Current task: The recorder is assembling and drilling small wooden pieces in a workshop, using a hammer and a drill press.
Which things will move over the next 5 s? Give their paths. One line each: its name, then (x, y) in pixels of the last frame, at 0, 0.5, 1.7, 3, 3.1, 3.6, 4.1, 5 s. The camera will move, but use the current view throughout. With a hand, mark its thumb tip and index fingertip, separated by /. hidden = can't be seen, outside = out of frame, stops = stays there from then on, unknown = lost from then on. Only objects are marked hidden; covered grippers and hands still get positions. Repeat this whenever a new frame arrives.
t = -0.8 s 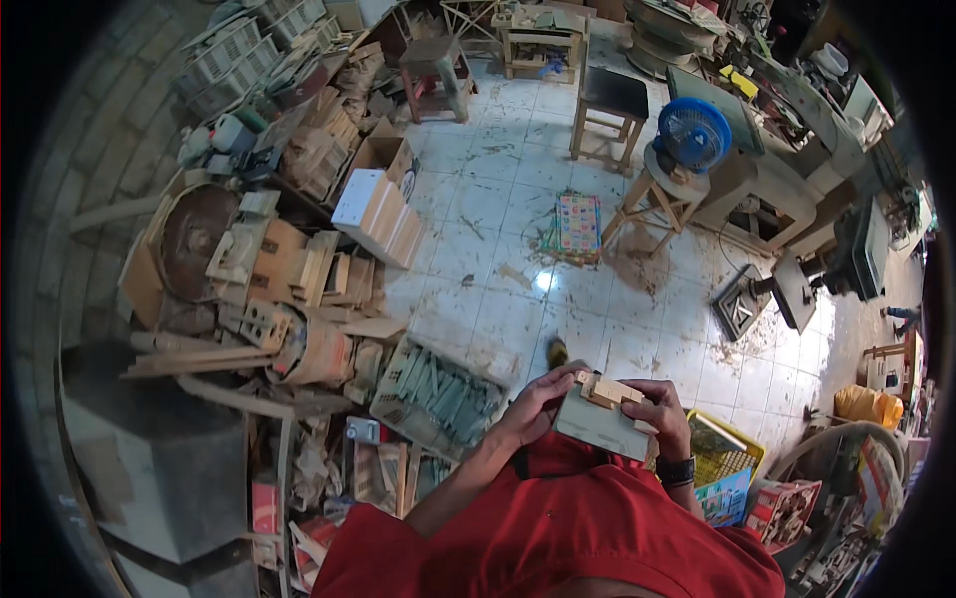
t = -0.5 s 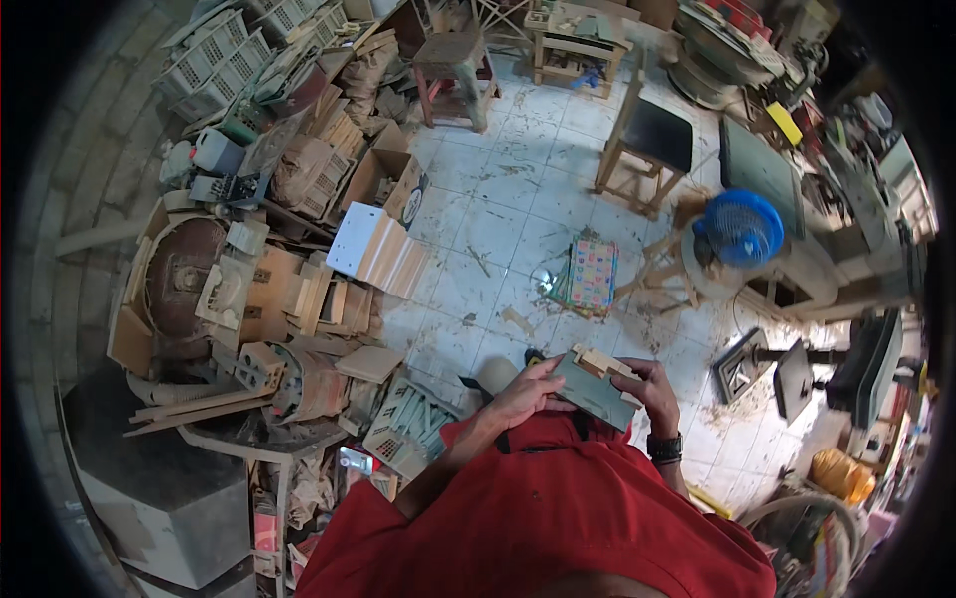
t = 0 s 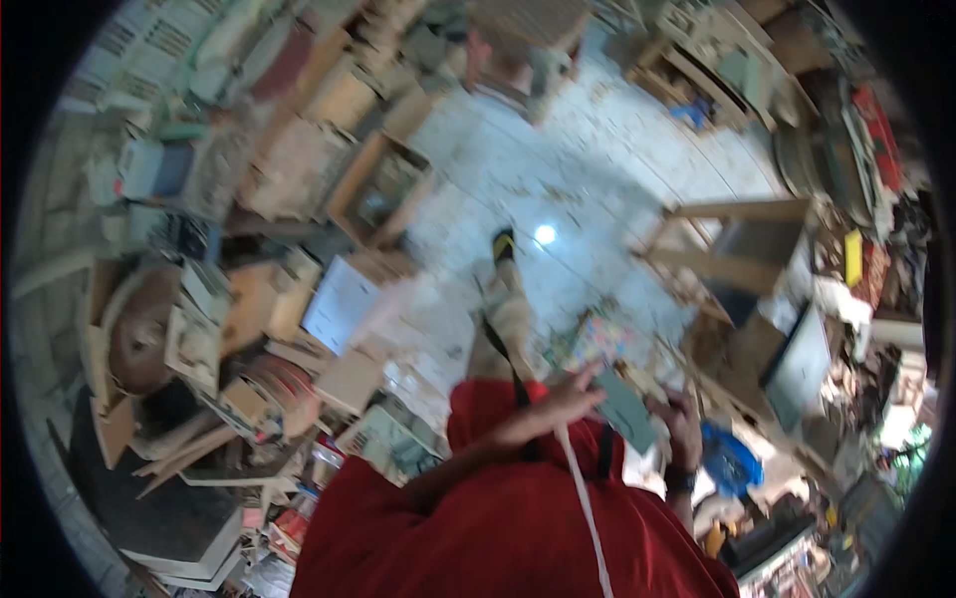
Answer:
wooden block jig on grey-green base: (627, 407) (742, 189) (878, 245) (889, 316) (884, 317) (862, 324) stops
left hand: (604, 395)/(610, 360) (732, 150)/(729, 147) (884, 237)/(880, 241) (891, 302)/(891, 322) (887, 305)/(885, 325) (865, 311)/(864, 331) (859, 319)/(865, 340) (859, 328)/(861, 341)
right hand: (650, 409)/(652, 389) (767, 197)/(760, 193) (884, 256)/(881, 262) (892, 328)/(888, 324) (886, 329)/(881, 327) (860, 326)/(860, 341) (854, 330)/(854, 338) (860, 334)/(862, 339)

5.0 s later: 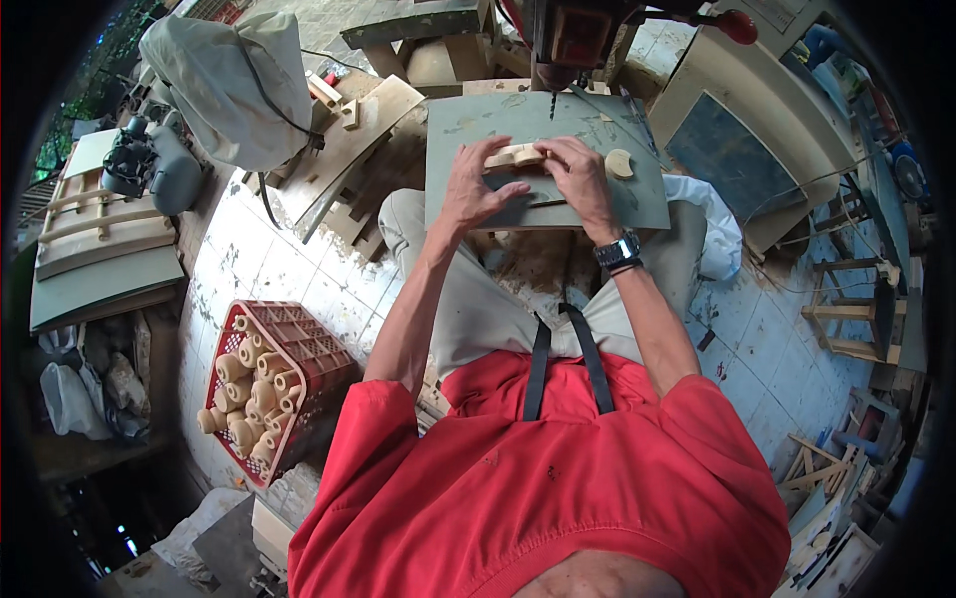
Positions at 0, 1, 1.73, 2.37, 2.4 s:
small rounded wooden piece with white number 6 face: (524, 152) (525, 154) (522, 149) (551, 157) (550, 157)
left hand: (526, 188)/(508, 141) (519, 163)/(523, 144) (520, 168)/(526, 136) (519, 162)/(533, 146) (518, 163)/(533, 146)

